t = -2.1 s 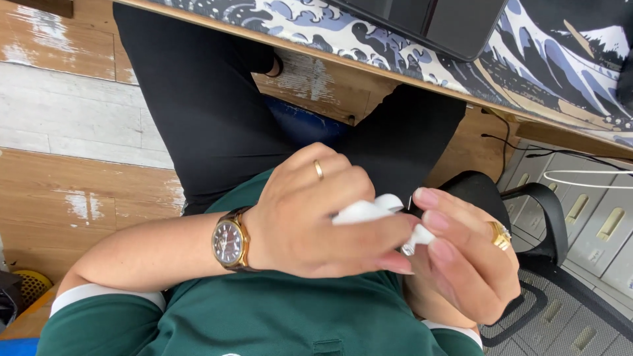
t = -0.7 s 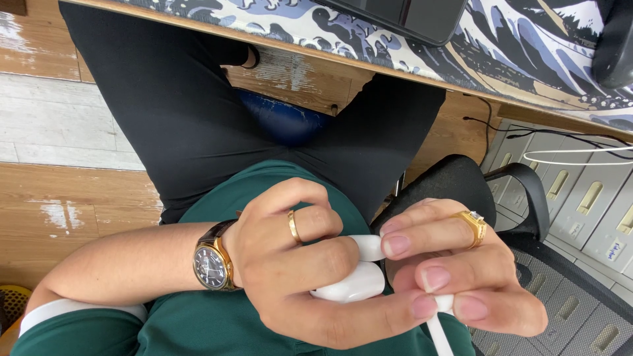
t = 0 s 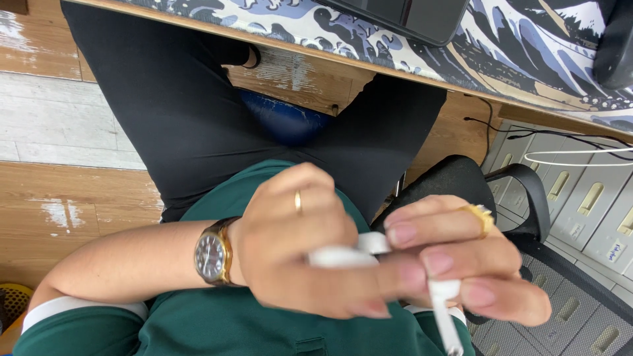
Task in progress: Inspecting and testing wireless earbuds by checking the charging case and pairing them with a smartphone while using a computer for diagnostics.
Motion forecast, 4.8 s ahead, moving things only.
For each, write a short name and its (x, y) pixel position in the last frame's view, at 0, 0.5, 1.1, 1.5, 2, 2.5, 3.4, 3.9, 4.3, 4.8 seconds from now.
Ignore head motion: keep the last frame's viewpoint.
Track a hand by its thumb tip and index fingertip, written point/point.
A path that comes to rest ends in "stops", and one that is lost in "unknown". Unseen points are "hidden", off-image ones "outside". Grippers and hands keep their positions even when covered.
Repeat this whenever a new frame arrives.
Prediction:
white earbud charging case: (346, 257) (326, 163) (261, 108) outside outside stops
white wireless earbud: (444, 311) (360, 173) hidden hidden hidden hidden hidden hidden hidden hidden
left hand: (389, 275)/(415, 262) (328, 134)/(351, 136) (237, 119)/(257, 66) outside outside outside outside unknown
right hand: (440, 274)/(477, 290) (376, 163)/(377, 167) outside outside outside outside outside outside outside outside

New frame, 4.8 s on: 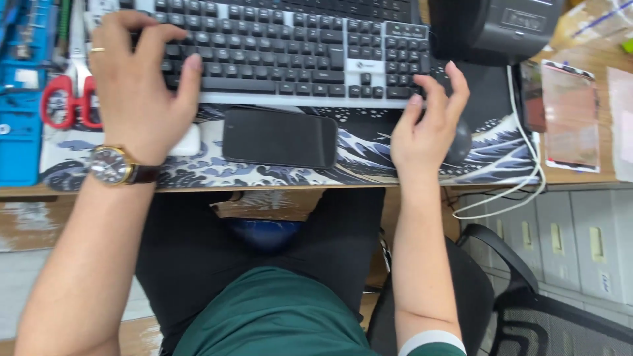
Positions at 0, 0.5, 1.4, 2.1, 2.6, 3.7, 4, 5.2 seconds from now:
black computer mouse: (458, 140) (458, 140) (458, 140) (458, 140) (458, 140) (446, 126) (446, 128) (457, 142)
left hand: (192, 55)/(179, 35) (192, 56)/(180, 37) (191, 57)/(181, 38) (189, 56)/(180, 38) (189, 58)/(179, 38) (190, 59)/(181, 43) (189, 61)/(181, 45) (151, 96)/(160, 96)
right hand: (421, 95)/(416, 80) (420, 85)/(414, 68) (412, 90)/(417, 68) (397, 87)/(405, 66) (395, 95)/(403, 84) (435, 121)/(443, 107) (435, 123)/(444, 108) unknown

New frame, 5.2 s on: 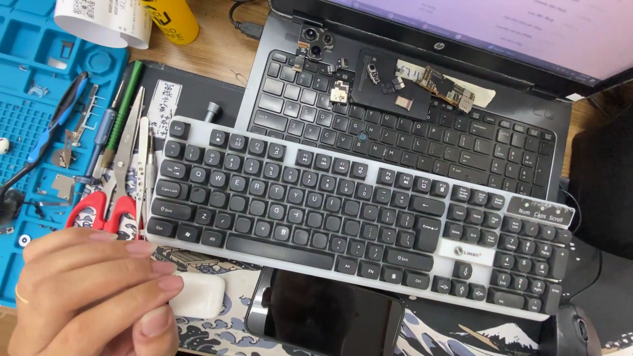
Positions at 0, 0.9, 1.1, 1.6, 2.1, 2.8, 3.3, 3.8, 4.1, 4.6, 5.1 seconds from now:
black computer mouse: (578, 333) (578, 333) (578, 333) (578, 333) (578, 333) (561, 332) (556, 325) (551, 318) (544, 312) (538, 305) (535, 302)
left hand: (160, 300)/(176, 286) (149, 286)/(166, 271) (99, 274)/(75, 275) (118, 225)/(145, 219) unknown

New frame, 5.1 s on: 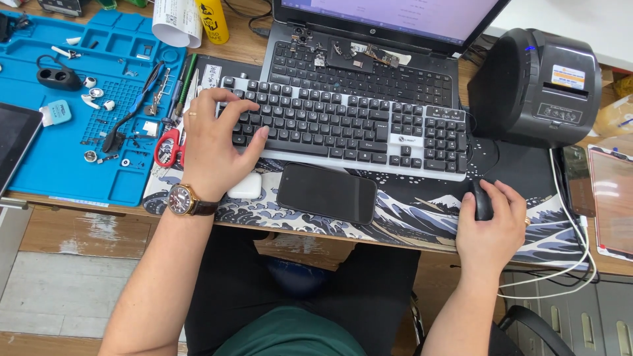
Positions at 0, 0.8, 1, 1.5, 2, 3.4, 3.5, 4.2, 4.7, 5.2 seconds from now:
left hand: (263, 128)/(255, 107) (274, 137)/(262, 114) (276, 138)/(263, 114) (270, 130)/(255, 96) (266, 125)/(253, 97) stops

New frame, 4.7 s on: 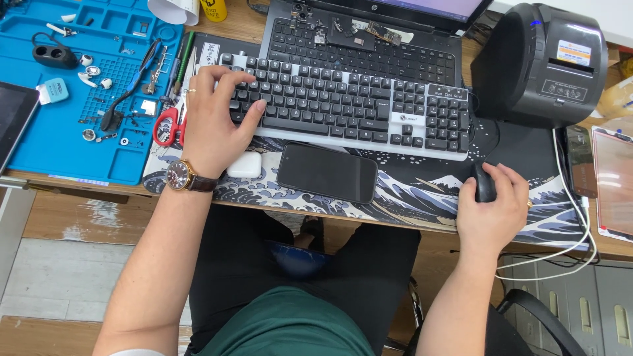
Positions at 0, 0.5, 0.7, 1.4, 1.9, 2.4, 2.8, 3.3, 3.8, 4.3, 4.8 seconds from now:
black computer mouse: (484, 184) (482, 186) (482, 185) (481, 184) (482, 186) (484, 188) (485, 187) (483, 185) (482, 198) (484, 187) (487, 185)
left hand: (262, 101)/(251, 81) (260, 100)/(251, 82) (261, 101)/(251, 82) (260, 102)/(251, 84) (261, 102)/(252, 85) (260, 102)/(251, 85) (261, 103)/(253, 90) (271, 123)/(262, 105) (277, 126)/(267, 103) (279, 126)/(271, 104) (280, 125)/(273, 105)
right hand: (475, 181)/(483, 167) (473, 184)/(482, 168) (473, 184)/(481, 168) (472, 180)/(482, 165) (474, 182)/(482, 168) (475, 184)/(483, 170) (476, 187)/(484, 171) (477, 179)/(493, 166) (381, 146)/(393, 127) (473, 185)/(490, 166) (478, 178)/(490, 165)

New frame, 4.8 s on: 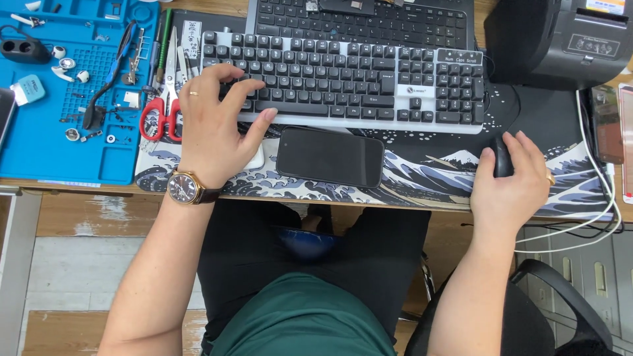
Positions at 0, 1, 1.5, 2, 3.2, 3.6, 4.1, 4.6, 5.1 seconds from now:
black computer mouse: (501, 158) (503, 160) (497, 162) (493, 163) (492, 161) (487, 169) stops
left hand: (271, 109)/(261, 86) (265, 112)/(251, 88) (298, 149)/(290, 110) (320, 169)/(320, 125) (293, 127)/(270, 87) (288, 107)/(269, 99) (280, 101)/(253, 69) (280, 99)/(262, 73) (287, 108)/(267, 70)
right hand: (491, 151)/(504, 136) (493, 156)/(505, 140) (492, 159)/(503, 142) (489, 159)/(498, 143) (490, 159)/(501, 143) (484, 148)/(512, 132) (304, 110)/(317, 86) (298, 125)/(308, 105) (306, 129)/(312, 107)

